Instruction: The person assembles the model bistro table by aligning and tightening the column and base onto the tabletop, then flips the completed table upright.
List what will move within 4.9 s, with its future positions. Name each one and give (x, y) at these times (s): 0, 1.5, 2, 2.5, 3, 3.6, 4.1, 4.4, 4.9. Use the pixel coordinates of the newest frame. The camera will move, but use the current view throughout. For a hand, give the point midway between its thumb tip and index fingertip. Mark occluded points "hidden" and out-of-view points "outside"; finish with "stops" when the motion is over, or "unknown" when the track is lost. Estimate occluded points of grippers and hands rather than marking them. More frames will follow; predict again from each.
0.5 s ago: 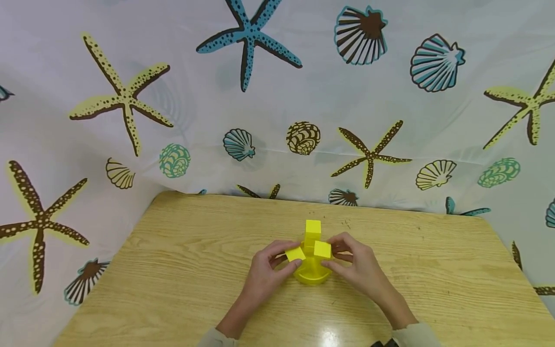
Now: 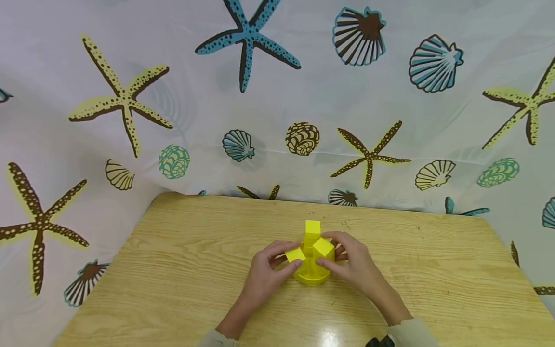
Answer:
yellow round model table: (311, 266) (312, 267) (311, 267) (312, 267) (312, 267) (313, 267) (312, 269) (313, 254) (318, 248)
yellow square table leg: (323, 252) (333, 258) (331, 259) (332, 260) (331, 260) (331, 262) (328, 261) (329, 235) (335, 222)
right hand: (300, 241) (315, 250) (314, 252) (314, 252) (308, 247) (303, 250) (304, 255) (307, 245) (318, 239)

